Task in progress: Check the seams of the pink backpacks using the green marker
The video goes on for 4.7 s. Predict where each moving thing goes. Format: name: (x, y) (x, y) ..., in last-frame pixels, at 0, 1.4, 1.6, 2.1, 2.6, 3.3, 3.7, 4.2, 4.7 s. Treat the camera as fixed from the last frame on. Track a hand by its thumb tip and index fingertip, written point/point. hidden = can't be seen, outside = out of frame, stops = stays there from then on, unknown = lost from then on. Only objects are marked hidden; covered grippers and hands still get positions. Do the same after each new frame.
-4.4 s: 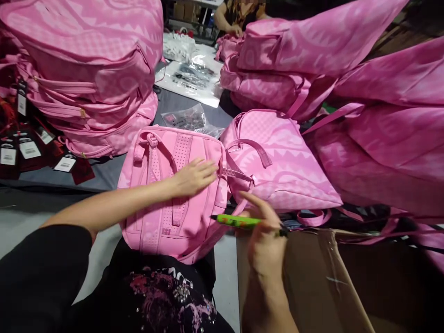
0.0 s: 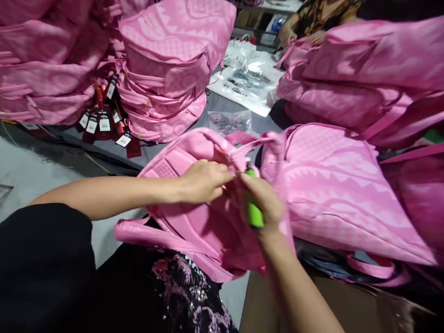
pink shark-print backpack: (208, 208) (209, 199) (204, 197) (205, 195) (203, 194) (203, 196) (204, 203) (200, 206) (199, 201)
green marker: hidden (235, 186) (232, 177) (232, 177) (229, 175) (227, 175) (202, 181) (201, 178) (192, 173)
left hand: (223, 186)/(222, 182) (216, 164)/(239, 143) (217, 158)/(233, 143) (217, 157)/(233, 144) (216, 157)/(231, 146) (208, 164)/(232, 144) (175, 166)/(201, 142) (170, 161)/(191, 140) (171, 160)/(194, 141)

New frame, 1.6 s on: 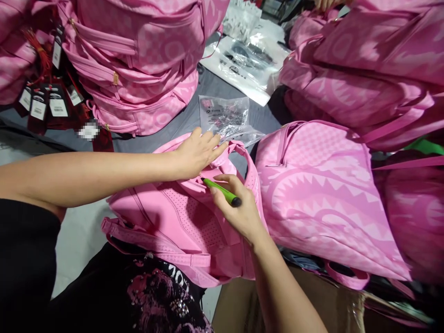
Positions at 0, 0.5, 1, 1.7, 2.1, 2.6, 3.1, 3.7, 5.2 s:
pink shark-print backpack: (187, 211) (189, 209) (187, 206) (186, 211) (187, 221) (182, 224) (180, 218) (178, 215) (170, 213)
green marker: (222, 192) (222, 192) (219, 188) (216, 188) (185, 197) (183, 192) (172, 184) (169, 181) (161, 180)
left hand: (205, 163)/(226, 144) (206, 160)/(226, 144) (205, 160)/(224, 146) (194, 170)/(225, 145) (152, 172)/(184, 142) (145, 166)/(172, 139) (147, 162)/(177, 139) (150, 160)/(177, 138) (150, 158)/(177, 139)
right hand: (214, 191)/(210, 183) (212, 190)/(206, 181) (213, 188)/(205, 180) (208, 189)/(202, 179) (179, 197)/(172, 187) (176, 193)/(170, 183) (164, 186)/(160, 175) (159, 181)/(156, 172) (159, 183)/(150, 172)

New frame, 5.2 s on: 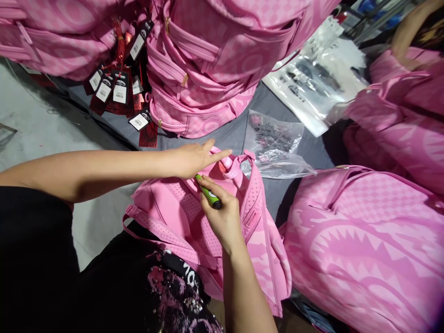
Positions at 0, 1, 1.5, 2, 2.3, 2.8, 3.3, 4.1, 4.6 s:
pink shark-print backpack: (207, 227) (215, 220) (217, 214) (218, 214) (215, 221) (213, 256) (209, 252) (202, 233) (194, 227)
green marker: (208, 192) hidden hidden hidden hidden hidden (276, 222) (251, 207) (241, 201)
small black card with pink print: hidden hidden hidden hidden hidden (255, 226) (246, 196) (207, 188) hidden
left hand: (198, 164)/(231, 153) (195, 161)/(231, 152) (195, 160)/(232, 151) (192, 159)/(230, 152) (192, 158)/(231, 151) (261, 218)/(264, 193) (205, 193)/(204, 154) (185, 188)/(185, 157) (176, 178)/(178, 158)
right hand: (205, 194)/(198, 181) (286, 179)/(280, 170) (264, 157)/(266, 155) (265, 163)/(261, 160) (274, 170)/(269, 171) (294, 233)/(297, 218) (258, 209)/(247, 203) (209, 191)/(206, 190) (206, 189)/(203, 192)

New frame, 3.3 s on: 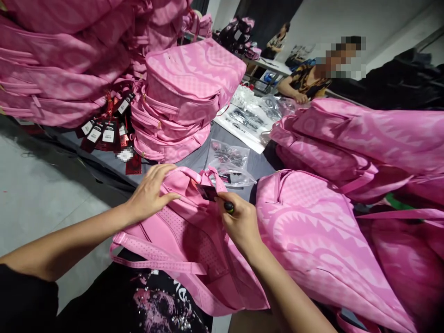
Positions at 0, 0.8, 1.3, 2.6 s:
pink shark-print backpack: (191, 240) (187, 236) (179, 233) (184, 235)
green marker: (228, 206) (216, 203) (210, 202) (213, 202)
small black card with pink print: (208, 193) (185, 198) hidden hidden
left hand: (181, 196)/(177, 169) (168, 201)/(166, 176) (160, 194)/(160, 178) (161, 199)/(170, 182)
right hand: (216, 200)/(210, 199) (186, 199)/(184, 199) (183, 198)/(182, 201) (177, 196)/(177, 197)

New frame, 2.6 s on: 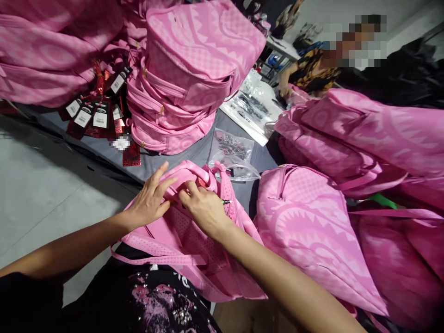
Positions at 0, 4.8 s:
pink shark-print backpack: (191, 236) outside
green marker: (223, 202) (277, 257)
pink shark-print backpack: (198, 56) (196, 209)
right hand: (184, 195)/(182, 195) (264, 246)/(277, 227)

